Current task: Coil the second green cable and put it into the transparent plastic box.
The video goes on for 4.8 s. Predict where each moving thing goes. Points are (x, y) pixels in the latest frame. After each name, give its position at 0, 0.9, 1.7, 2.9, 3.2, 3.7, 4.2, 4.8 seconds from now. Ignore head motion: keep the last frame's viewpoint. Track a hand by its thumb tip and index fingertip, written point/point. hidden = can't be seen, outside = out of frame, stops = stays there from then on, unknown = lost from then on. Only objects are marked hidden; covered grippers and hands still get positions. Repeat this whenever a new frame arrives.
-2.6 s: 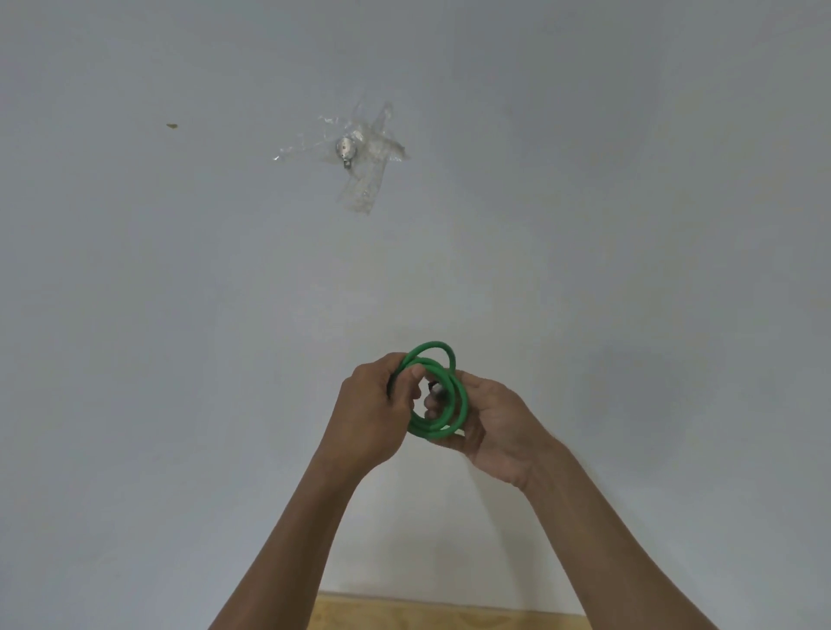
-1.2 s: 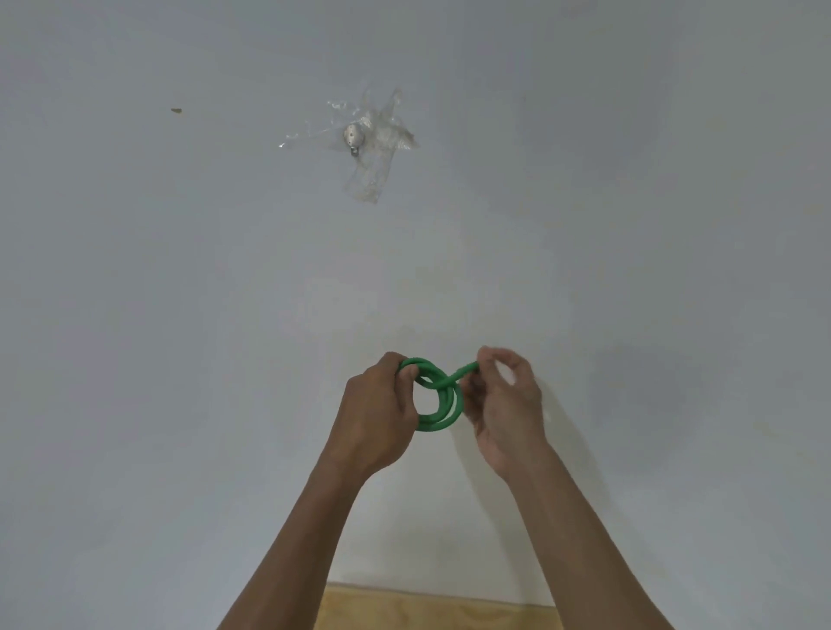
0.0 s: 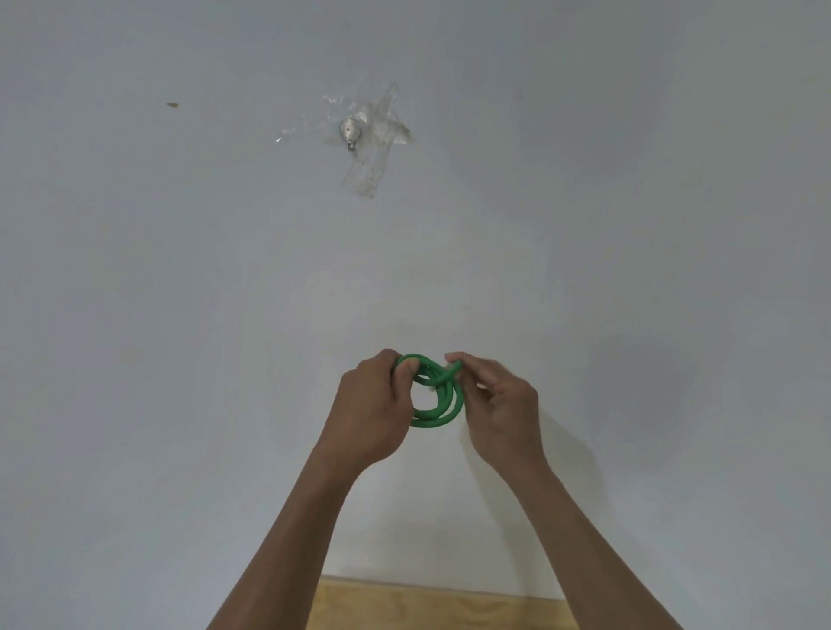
green cable: (431, 390) (433, 403) (433, 399) (411, 436) (397, 479) (404, 543) outside outside
left hand: (405, 354)/(408, 383) (403, 373)/(425, 376) (410, 375)/(422, 387) (398, 402)/(417, 413) (389, 444)/(401, 448) (386, 536)/(398, 527) outside/(415, 629) outside
right hand: (458, 374)/(447, 358) (435, 403)/(417, 381) (419, 402)/(431, 362) (425, 423)/(425, 401) (407, 475)/(412, 448) (408, 551)/(425, 530) outside outside

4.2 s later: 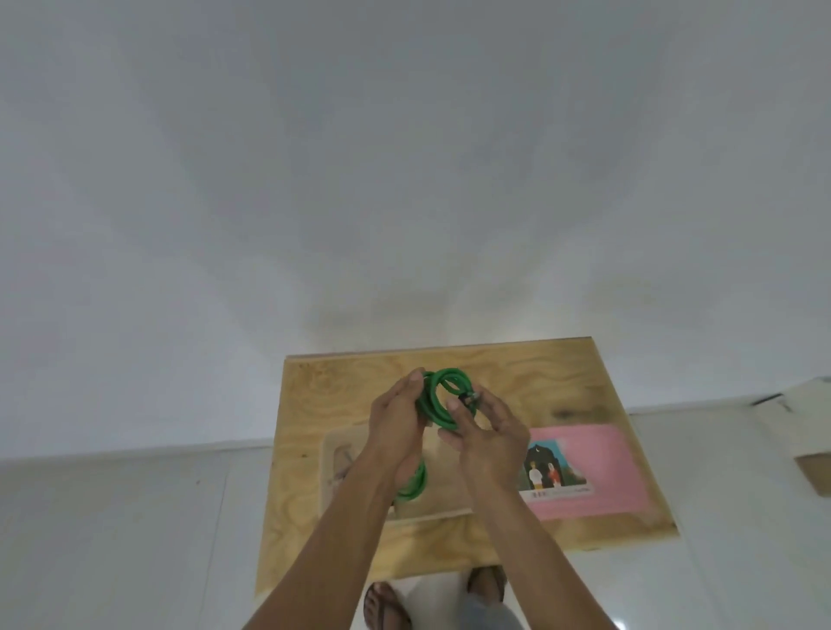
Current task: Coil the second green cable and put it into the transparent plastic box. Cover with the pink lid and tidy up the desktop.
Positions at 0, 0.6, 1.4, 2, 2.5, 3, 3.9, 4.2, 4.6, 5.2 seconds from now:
green cable: (447, 396) (465, 451) (443, 463) (445, 458) (446, 467) (447, 475) (463, 476) stops
pink lid with picture label: (578, 472) (578, 472) (578, 472) (578, 472) (578, 472) (578, 472) (578, 472) (570, 468) (563, 470) (614, 445)
left hand: (422, 379)/(435, 376) (400, 424)/(410, 427) (350, 449)/(313, 436) (356, 448)/(315, 435) (356, 448)/(316, 433) (350, 441)/(316, 421) (569, 420)/(535, 402) (547, 453)/(516, 436) (547, 472)/(506, 446) (594, 433)/(547, 398)
right hand: (447, 399)/(466, 387) (465, 450)/(478, 435) (451, 461)/(461, 465) (459, 467)/(463, 439) (470, 473)/(464, 456) (465, 457)/(466, 428) (647, 425)/(640, 407) (641, 457)/(634, 436) (639, 463)/(631, 439) (656, 434)/(672, 421)

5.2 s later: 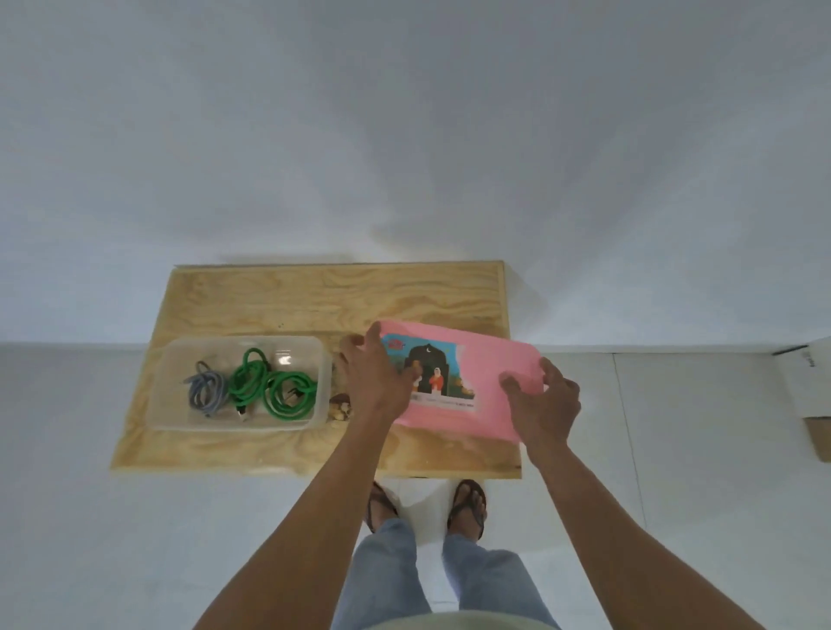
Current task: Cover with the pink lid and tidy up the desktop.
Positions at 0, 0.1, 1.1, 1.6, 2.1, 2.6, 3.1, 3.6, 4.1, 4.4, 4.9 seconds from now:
pink lid with picture label: (452, 381) (437, 367) (236, 376) (240, 385) (242, 388) (244, 384) (247, 383) (237, 382) (252, 352) (268, 306) (272, 283)
transparent plastic box: (239, 383) (239, 383) (239, 383) (239, 383) hidden hidden hidden hidden hidden (269, 319) (275, 296)
left hand: (416, 365)/(374, 324) (399, 354)/(351, 314) (200, 381)/(164, 349) (205, 402)/(169, 359) (207, 406)/(167, 361) (198, 387)/(169, 354) (209, 378)/(178, 338) (201, 404)/(198, 364) (213, 393)/(214, 355) (237, 339)/(232, 302) (244, 313)/(236, 277)
right hand: (499, 374)/(537, 361) (484, 363)/(524, 348) (263, 372)/(307, 348) (272, 388)/(313, 357) (276, 391)/(310, 361) (271, 390)/(306, 363) (267, 373)/(301, 340) (246, 396)/(273, 356) (249, 390)/(274, 350) (271, 334)/(297, 298) (277, 305)/(301, 274)

